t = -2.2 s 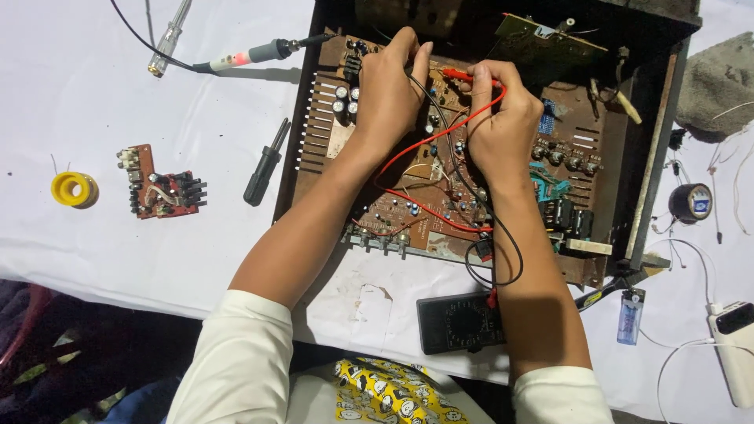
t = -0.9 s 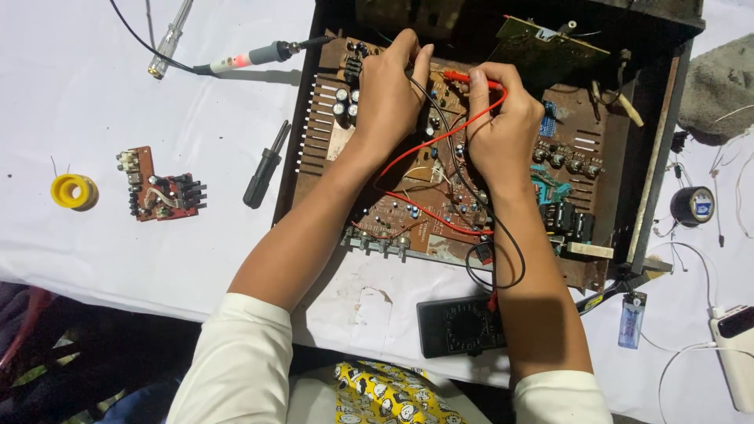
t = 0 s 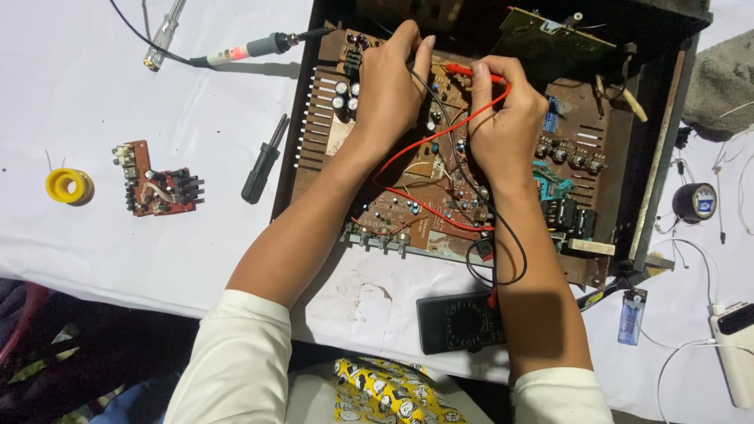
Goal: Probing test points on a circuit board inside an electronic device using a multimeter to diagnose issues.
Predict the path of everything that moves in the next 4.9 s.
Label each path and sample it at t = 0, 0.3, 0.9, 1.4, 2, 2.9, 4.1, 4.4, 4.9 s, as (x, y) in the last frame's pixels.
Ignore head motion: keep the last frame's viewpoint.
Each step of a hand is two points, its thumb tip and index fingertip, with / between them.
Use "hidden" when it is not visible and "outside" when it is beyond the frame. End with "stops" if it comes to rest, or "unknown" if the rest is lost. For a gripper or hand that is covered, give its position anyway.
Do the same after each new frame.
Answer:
red multimeter probe: (468, 72) (491, 67) (493, 73) (490, 72) (489, 72) (488, 71) (483, 72) stops
black multimeter probe: (410, 64) (416, 66) (421, 74) (427, 77) stops
left hand: (431, 37)/(416, 60) (435, 41)/(421, 63) (450, 49)/(433, 74) (458, 56)/(444, 75) (461, 65)/(447, 76) (456, 63)/(441, 78) stops
right hand: (482, 65)/(474, 69) (511, 59)/(500, 64) (513, 61)/(502, 69) (508, 61)/(498, 70) (505, 61)/(497, 72) (502, 62)/(495, 72) (498, 64)/(493, 71) stops

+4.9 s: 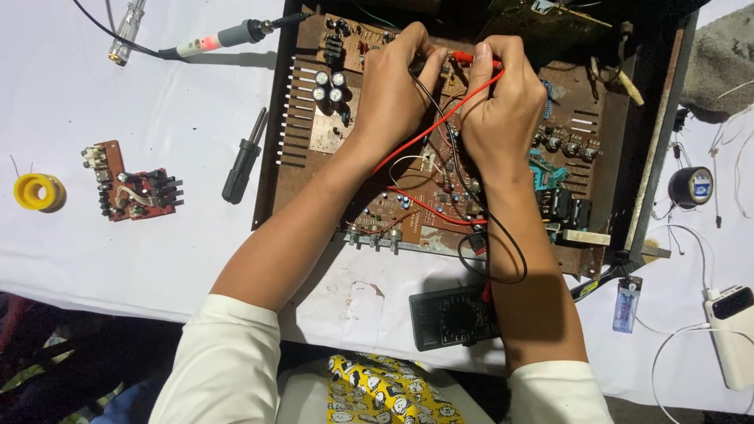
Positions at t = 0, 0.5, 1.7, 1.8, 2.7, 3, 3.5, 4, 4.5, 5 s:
right hand: (485, 47)/(482, 58) (489, 46)/(484, 56) (476, 50)/(471, 59) (474, 52)/(472, 59) (467, 49)/(463, 58) stops

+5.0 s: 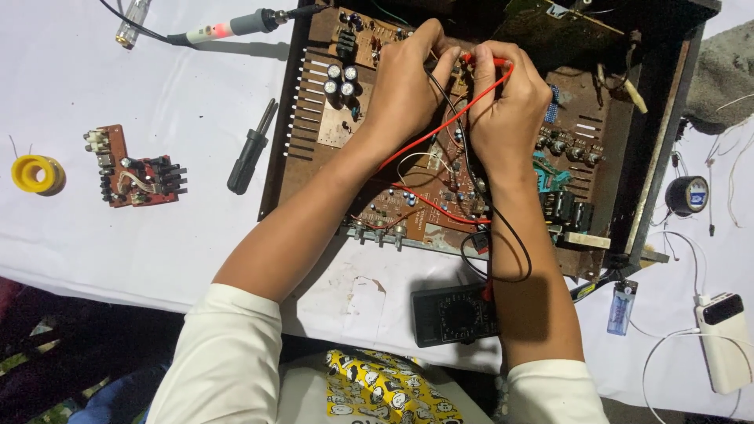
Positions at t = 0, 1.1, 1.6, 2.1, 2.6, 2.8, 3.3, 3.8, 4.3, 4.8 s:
black multimeter probe: (430, 62) (428, 62) (403, 39) (416, 55) (413, 53) (414, 53) (412, 55) (406, 48) stops
left hand: (454, 48)/(438, 60) (453, 47)/(439, 61) (436, 30)/(416, 46) (445, 45)/(420, 63) (444, 43)/(422, 62) (445, 44)/(422, 61) (444, 44)/(424, 62) (436, 39)/(419, 57) stops

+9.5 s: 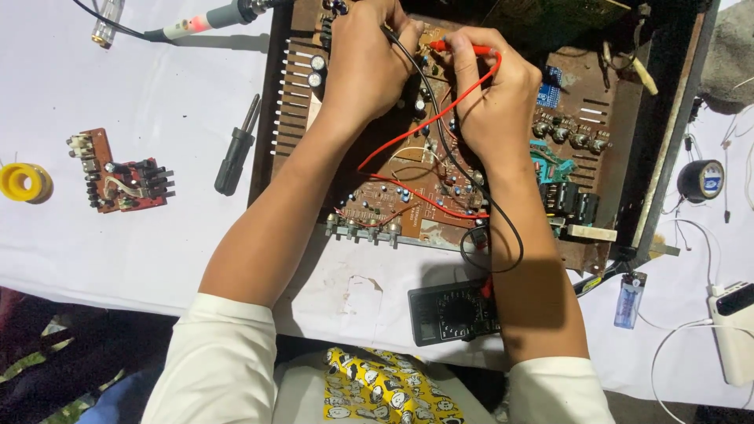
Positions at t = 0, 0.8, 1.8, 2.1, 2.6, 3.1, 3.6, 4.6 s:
red multimeter probe: (459, 47) (460, 45) (447, 56) (448, 55) (449, 53) (455, 53) (457, 48) (438, 51)
black multimeter probe: (389, 33) (385, 30) (383, 29) (382, 28) (381, 27) (377, 33) (342, 72) (318, 85)
left hand: (414, 21)/(396, 37) (407, 19)/(391, 35) (396, 17)/(384, 31) (396, 18)/(383, 30) (396, 17)/(382, 31) (403, 20)/(382, 34) (384, 45)/(378, 67) (340, 42)/(348, 66)
right hand: (459, 39)/(448, 40) (462, 38)/(456, 33) (445, 47)/(442, 53) (447, 45)/(444, 51) (449, 44)/(444, 49) (452, 43)/(447, 48) (452, 42)/(449, 40) (432, 48)/(434, 48)

